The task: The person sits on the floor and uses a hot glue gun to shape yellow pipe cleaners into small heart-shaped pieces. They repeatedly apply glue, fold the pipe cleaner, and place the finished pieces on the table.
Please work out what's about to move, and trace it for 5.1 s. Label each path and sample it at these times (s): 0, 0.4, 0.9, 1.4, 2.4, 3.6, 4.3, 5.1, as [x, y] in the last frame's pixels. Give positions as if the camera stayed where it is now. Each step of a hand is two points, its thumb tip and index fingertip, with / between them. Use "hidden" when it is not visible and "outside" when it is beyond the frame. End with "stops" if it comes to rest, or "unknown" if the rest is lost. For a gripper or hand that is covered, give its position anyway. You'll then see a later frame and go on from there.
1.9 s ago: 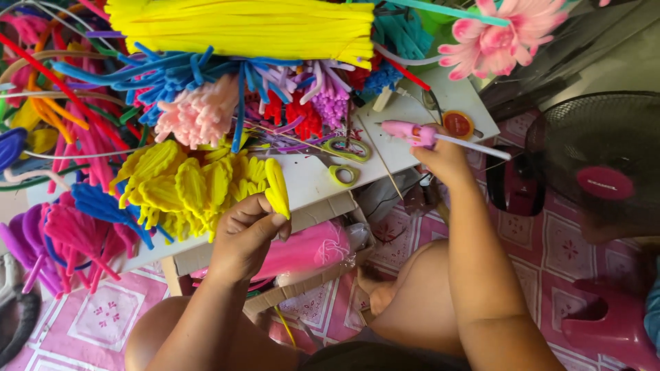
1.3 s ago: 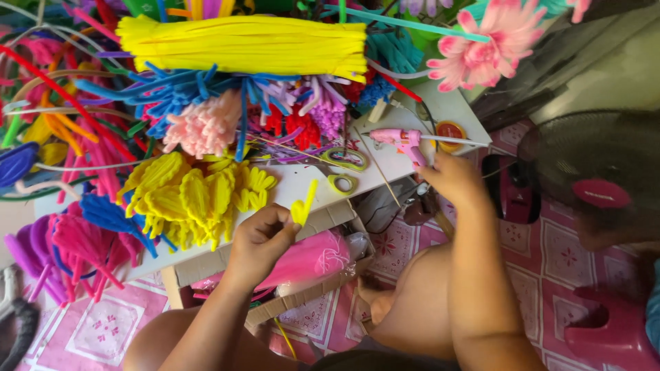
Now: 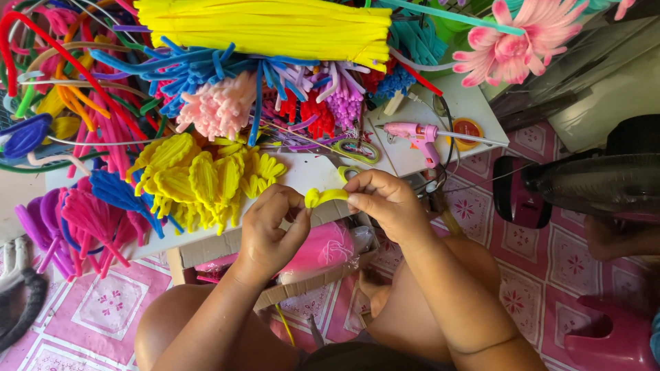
yellow pipe cleaner: [324, 197] [319, 197] [316, 198] [314, 198] [325, 204] [349, 233] [358, 251] [347, 210]
left hand: [306, 206]/[302, 213] [312, 209]/[305, 218] [316, 209]/[307, 218] [319, 212]/[313, 223] [323, 219]/[319, 221] [342, 247]/[337, 252] [350, 263]/[345, 264] [337, 225]/[337, 225]
right hand: [350, 198]/[349, 188] [332, 201]/[334, 196] [324, 205]/[328, 202] [324, 203]/[329, 205] [324, 219]/[318, 188] [372, 232]/[357, 228] [353, 244]/[344, 243] [337, 206]/[327, 184]

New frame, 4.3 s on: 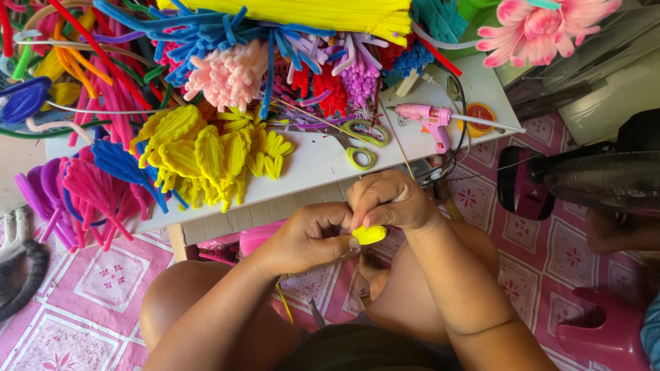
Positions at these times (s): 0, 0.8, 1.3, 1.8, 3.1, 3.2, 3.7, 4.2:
yellow pipe cleaner: [368, 234] [358, 192] [352, 196] [323, 177] [332, 160] [327, 159] [310, 154] [312, 167]
left hand: [357, 246]/[352, 247] [346, 207]/[346, 207] [342, 217]/[341, 222] [313, 191]/[311, 197] unknown
right hand: [363, 227]/[354, 225] [347, 188]/[337, 164] [338, 195]/[323, 174] [354, 192]/[349, 167] [335, 168]/[340, 163] [334, 164]/[335, 160] [320, 152]/[320, 146] [376, 122]/[374, 122]

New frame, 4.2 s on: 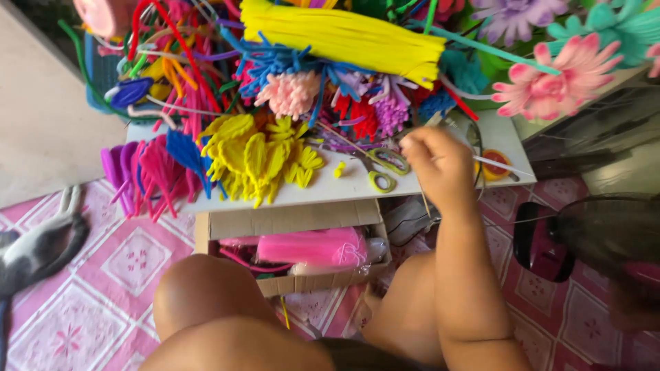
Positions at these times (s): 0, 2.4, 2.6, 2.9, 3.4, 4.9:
yellow pipe cleaner: [339, 170] hidden hidden hidden [368, 209] [336, 167]
right hand: [399, 139]/[397, 139] [371, 199]/[368, 203] [370, 192]/[366, 196] [378, 196]/[372, 200] [370, 214]/[359, 203] [435, 246]/[432, 255]

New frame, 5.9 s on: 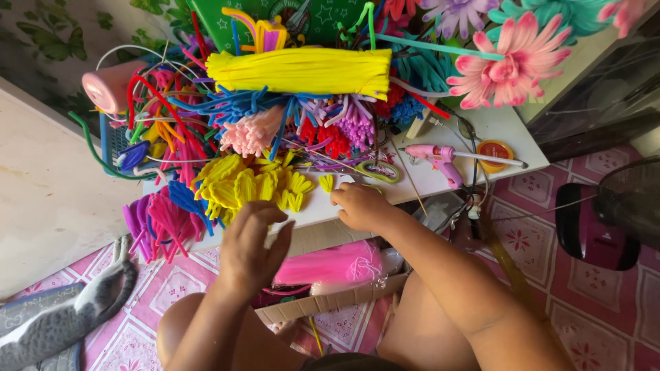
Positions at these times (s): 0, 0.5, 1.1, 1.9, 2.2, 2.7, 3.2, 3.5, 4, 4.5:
yellow pipe cleaner: hidden hidden hidden [283, 239] [349, 205] [295, 199] [293, 201] [291, 158] [275, 196] [271, 214]
left hand: [295, 222]/[290, 213] [357, 77]/[352, 78] [352, 64]/[347, 63] [396, 274]/[383, 246] [277, 211]/[285, 206] [236, 209]/[243, 206] [195, 213]/[204, 212] [195, 210]/[191, 203] [302, 226]/[301, 228] [311, 232]/[310, 227]
right hand: [342, 212]/[338, 205] [339, 209]/[345, 207] [340, 211]/[343, 205] [417, 253]/[405, 242] [447, 201]/[437, 193] [352, 194]/[346, 172] [400, 185]/[388, 181] [410, 159]/[408, 156] [318, 224]/[318, 220] [321, 232]/[317, 229]

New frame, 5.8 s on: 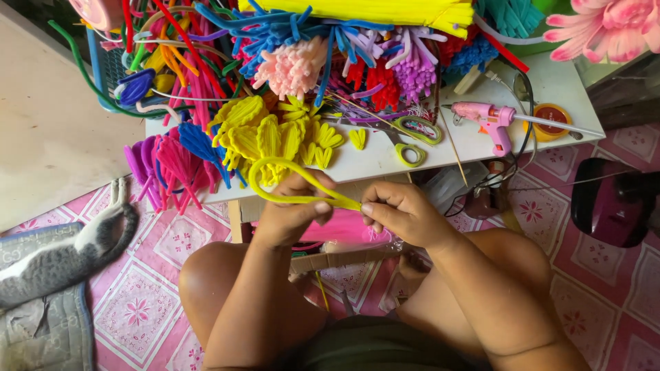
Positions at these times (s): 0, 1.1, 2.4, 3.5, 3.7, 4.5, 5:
pink hot glue gun: [488, 115] [488, 115] [524, 151] [435, 192] [450, 178] [481, 117] [479, 114]
yellow pipe cleaner: [301, 187] [339, 206] [352, 191] [343, 212] [344, 211] [350, 208] [362, 229]
left hand: [329, 204]/[329, 183] [295, 197]/[293, 178] [350, 200]/[351, 206] [349, 203]/[356, 213] [349, 206]/[357, 216] [357, 213]/[354, 230] [376, 222]/[378, 236]
right hand: [362, 206]/[362, 217] [395, 215]/[400, 221] [493, 171]/[490, 134] [434, 213]/[420, 198] [449, 195]/[430, 180] [472, 135]/[501, 110] [420, 209]/[413, 181]

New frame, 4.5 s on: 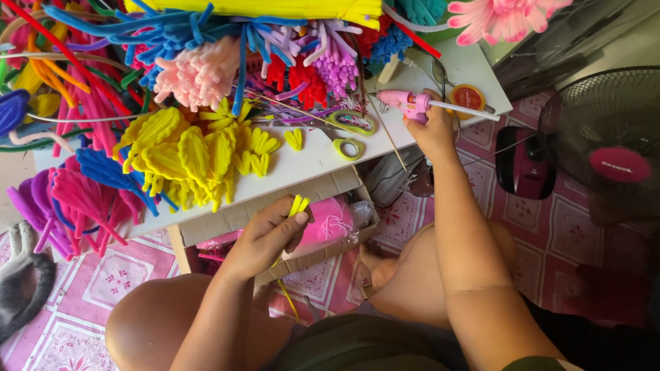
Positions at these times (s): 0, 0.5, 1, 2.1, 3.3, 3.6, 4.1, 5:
pink hot glue gun: [408, 102] [402, 100] [402, 100] [402, 100] [371, 182] [368, 182] [369, 181] [421, 130]
yellow pipe cleaner: [295, 212] [311, 232] [317, 247] [312, 233] [286, 238] [285, 239] [286, 239] [293, 228]
left hand: [303, 216]/[302, 234] [324, 222]/[327, 236] [334, 239]/[343, 248] [325, 219]/[330, 221] [299, 204]/[300, 211] [298, 204]/[299, 211] [299, 205]/[300, 213] [304, 205]/[305, 206]
right hand: [403, 120]/[425, 93] [363, 202]/[352, 176] [338, 222]/[327, 215] [424, 138]/[423, 145] [367, 202]/[370, 190] [364, 199]/[367, 189] [364, 201]/[369, 189] [413, 149]/[425, 142]

